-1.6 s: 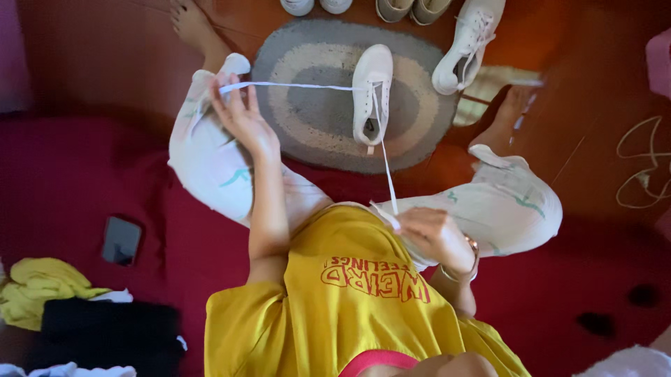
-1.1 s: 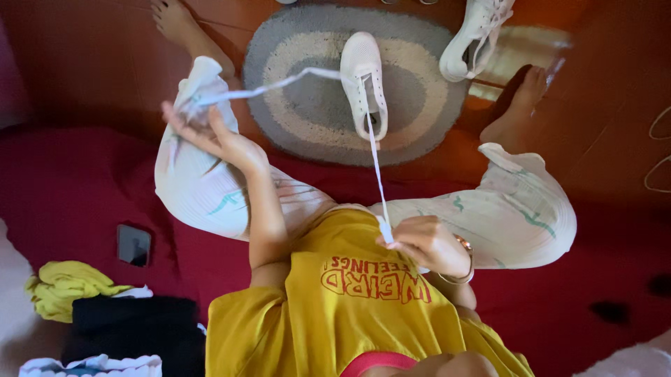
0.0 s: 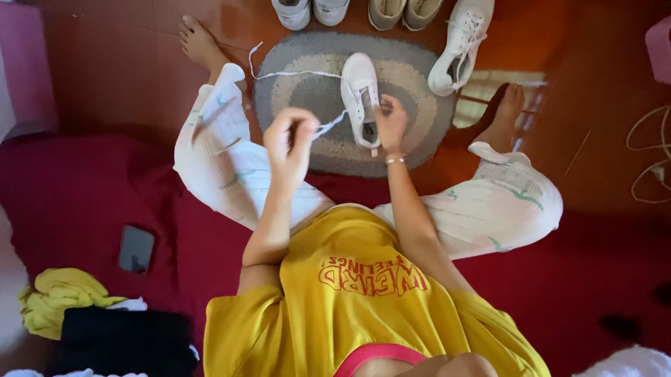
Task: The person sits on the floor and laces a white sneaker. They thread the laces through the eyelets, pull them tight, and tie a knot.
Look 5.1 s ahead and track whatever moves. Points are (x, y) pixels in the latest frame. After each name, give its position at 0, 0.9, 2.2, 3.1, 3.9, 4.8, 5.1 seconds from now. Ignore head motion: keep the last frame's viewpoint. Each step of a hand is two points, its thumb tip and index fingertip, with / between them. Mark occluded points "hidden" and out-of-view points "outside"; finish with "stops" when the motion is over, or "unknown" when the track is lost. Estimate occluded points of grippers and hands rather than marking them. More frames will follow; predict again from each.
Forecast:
white shoelace: (344, 112) (346, 92) (340, 77) (339, 80) (337, 80) (366, 93) (361, 90)
left hand: (309, 122)/(311, 126) (297, 87)/(298, 70) (365, 99)/(369, 81) (359, 100)/(361, 66) (362, 97)/(364, 65) (354, 95)/(328, 72) (353, 95)/(327, 71)
right hand: (374, 108)/(380, 97) (368, 101)/(368, 91) (369, 105)/(370, 99) (374, 104)/(371, 97) (373, 99)/(372, 97) (477, 120)/(475, 120) (539, 152)/(534, 153)

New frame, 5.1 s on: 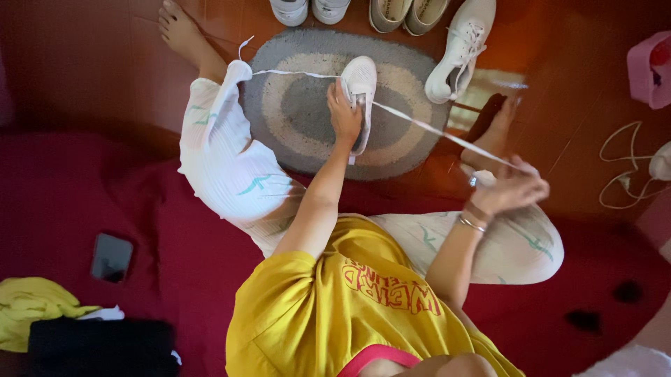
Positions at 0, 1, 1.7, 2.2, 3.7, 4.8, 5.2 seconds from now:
white sneaker: (358, 103) (362, 102) (357, 102) (356, 104) (381, 144) stops
white shoelace: (371, 102) (366, 91) (359, 93) (357, 94) (400, 148) (460, 168) (424, 180)
left hand: (359, 104)/(337, 79) (360, 94)/(351, 92) (356, 92)/(347, 97) (363, 92)/(357, 102) (382, 139)/(375, 143) (470, 149)/(482, 139) (435, 120)/(443, 112)
right hand: (540, 175)/(534, 176) (434, 134)/(445, 118) (371, 92)/(373, 94) (370, 96)/(372, 99) (461, 162)/(460, 169) (487, 152)/(509, 135) (521, 157)/(517, 153)

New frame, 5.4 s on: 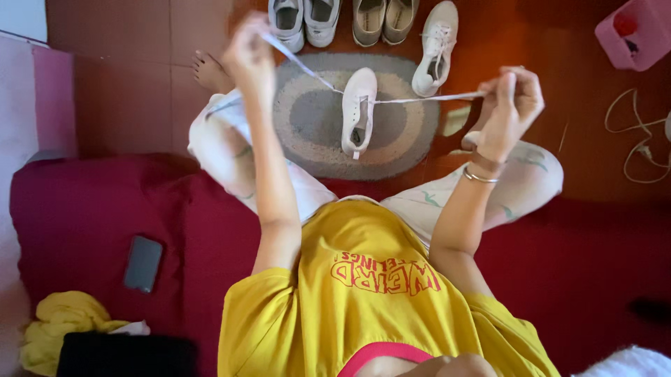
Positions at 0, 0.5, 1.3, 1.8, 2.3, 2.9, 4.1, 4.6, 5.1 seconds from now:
white shoelace: (367, 101) (350, 103) (350, 109) (352, 113) (350, 113) (349, 111) (353, 111) (352, 114) (347, 120)
left hand: (265, 29)/(263, 25) (359, 127)/(347, 112) (346, 125)/(348, 120) (346, 123)/(346, 119) (349, 121)/(348, 115) (325, 115)/(328, 117) (352, 123)/(348, 109) (344, 125)/(343, 125) (316, 142)/(316, 142)
right hand: (504, 69)/(500, 69) (362, 100)/(361, 102) (359, 117)/(362, 120) (359, 117)/(362, 121) (357, 118)/(358, 118) (346, 146)/(349, 140) (363, 126)/(363, 114) (354, 132)/(360, 133) (355, 129)/(359, 131)

